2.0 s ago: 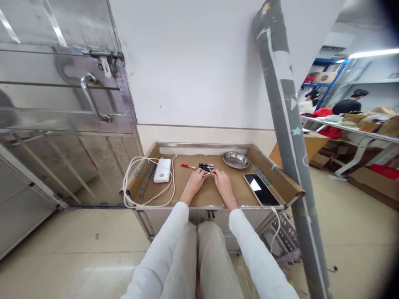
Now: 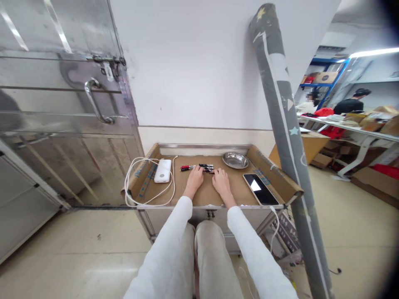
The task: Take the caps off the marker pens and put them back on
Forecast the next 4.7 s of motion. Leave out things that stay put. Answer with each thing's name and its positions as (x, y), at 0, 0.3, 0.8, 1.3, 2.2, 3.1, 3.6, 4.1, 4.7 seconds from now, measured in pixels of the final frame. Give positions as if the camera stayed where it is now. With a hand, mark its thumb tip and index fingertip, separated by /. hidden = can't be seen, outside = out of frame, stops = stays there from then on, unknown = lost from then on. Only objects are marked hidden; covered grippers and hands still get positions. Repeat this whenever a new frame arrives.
black-capped marker pen: (209, 171) (209, 171) (210, 171) (209, 170) (209, 170) (207, 173) (208, 172) (193, 169) (185, 171)
left hand: (201, 173)/(205, 171) (202, 173)/(205, 173) (209, 184)/(214, 181) (205, 177)/(207, 177) (203, 175)/(208, 168) (206, 175)/(207, 174) (205, 174)/(208, 172) (195, 170)/(196, 167) (192, 173)/(196, 169)
right hand: (215, 176)/(213, 173) (213, 176)/(212, 175) (217, 174)/(216, 174) (216, 174)/(216, 174) (213, 173)/(211, 173) (210, 174)/(209, 174) (214, 173)/(211, 171) (212, 176)/(210, 166) (210, 174)/(207, 169)

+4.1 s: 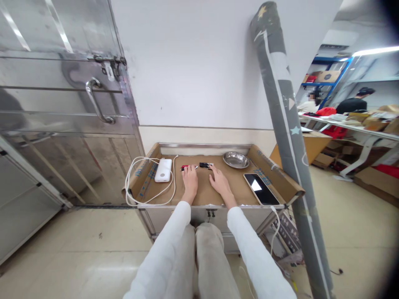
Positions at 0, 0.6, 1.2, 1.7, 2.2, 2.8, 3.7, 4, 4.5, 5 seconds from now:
black-capped marker pen: (194, 169) (186, 171) stops
black-capped marker pen: (206, 166) (206, 166) (206, 166) (210, 167) (210, 170) (210, 170) (206, 169) (196, 169) (187, 173) (189, 173)
left hand: (195, 170)/(197, 167) (193, 173)/(196, 168) (204, 172)/(206, 168) (205, 171)/(207, 171) (206, 172)/(210, 170) (209, 175)/(209, 172) (204, 173)/(206, 170) (196, 173)/(196, 169) (194, 174)/(193, 170) (202, 173)/(202, 168)

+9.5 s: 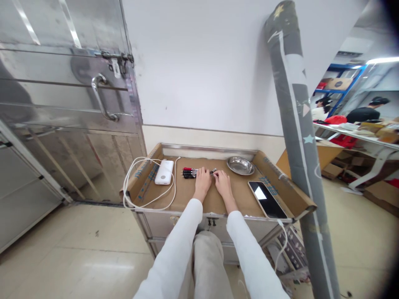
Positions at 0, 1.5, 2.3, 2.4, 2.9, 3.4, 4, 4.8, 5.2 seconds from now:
black-capped marker pen: (212, 171) (212, 173) (212, 173) (212, 173) (215, 171) (215, 171) (213, 168) (196, 174) (195, 176)
left hand: (209, 175)/(208, 174) (207, 175)/(208, 174) (208, 175)/(209, 175) (208, 175)/(209, 175) (206, 176)/(209, 173) (205, 177)/(209, 172) (208, 174)/(210, 170) (193, 177)/(191, 173) (193, 179)/(189, 172)
right hand: (217, 175)/(214, 176) (216, 175)/(214, 176) (216, 175)/(214, 176) (217, 175)/(214, 176) (223, 173)/(221, 174) (226, 173)/(223, 173) (216, 175)/(218, 163) (217, 181)/(213, 176) (217, 180)/(213, 177)

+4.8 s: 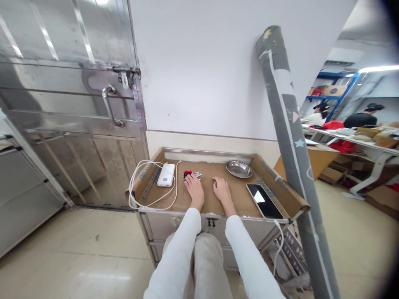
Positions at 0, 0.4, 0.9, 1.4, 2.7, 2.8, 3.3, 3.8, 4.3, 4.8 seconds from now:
black-capped marker pen: (196, 176) (196, 178) (192, 179) stops
left hand: (194, 180)/(192, 175) (193, 181)/(190, 175) (197, 180)/(195, 177) (196, 181)/(192, 175) (206, 182)/(207, 181) (206, 182)/(207, 181) (206, 182)/(207, 181) (208, 184)/(209, 183) (205, 182)/(206, 179) (198, 181)/(196, 176)

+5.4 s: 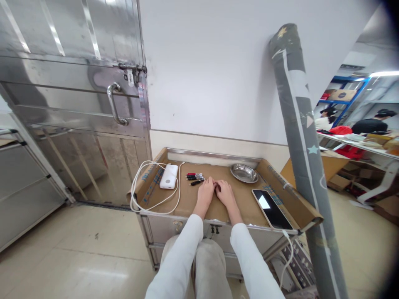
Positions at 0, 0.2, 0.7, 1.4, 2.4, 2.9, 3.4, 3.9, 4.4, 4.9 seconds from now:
left hand: (215, 185)/(213, 184) (214, 184)/(212, 183) (214, 180)/(215, 178) (213, 179)/(215, 177) (210, 177)/(213, 175) (207, 178)/(210, 175) (206, 179)/(210, 176) (204, 181)/(208, 177) (205, 183)/(209, 181) (206, 184)/(209, 180)

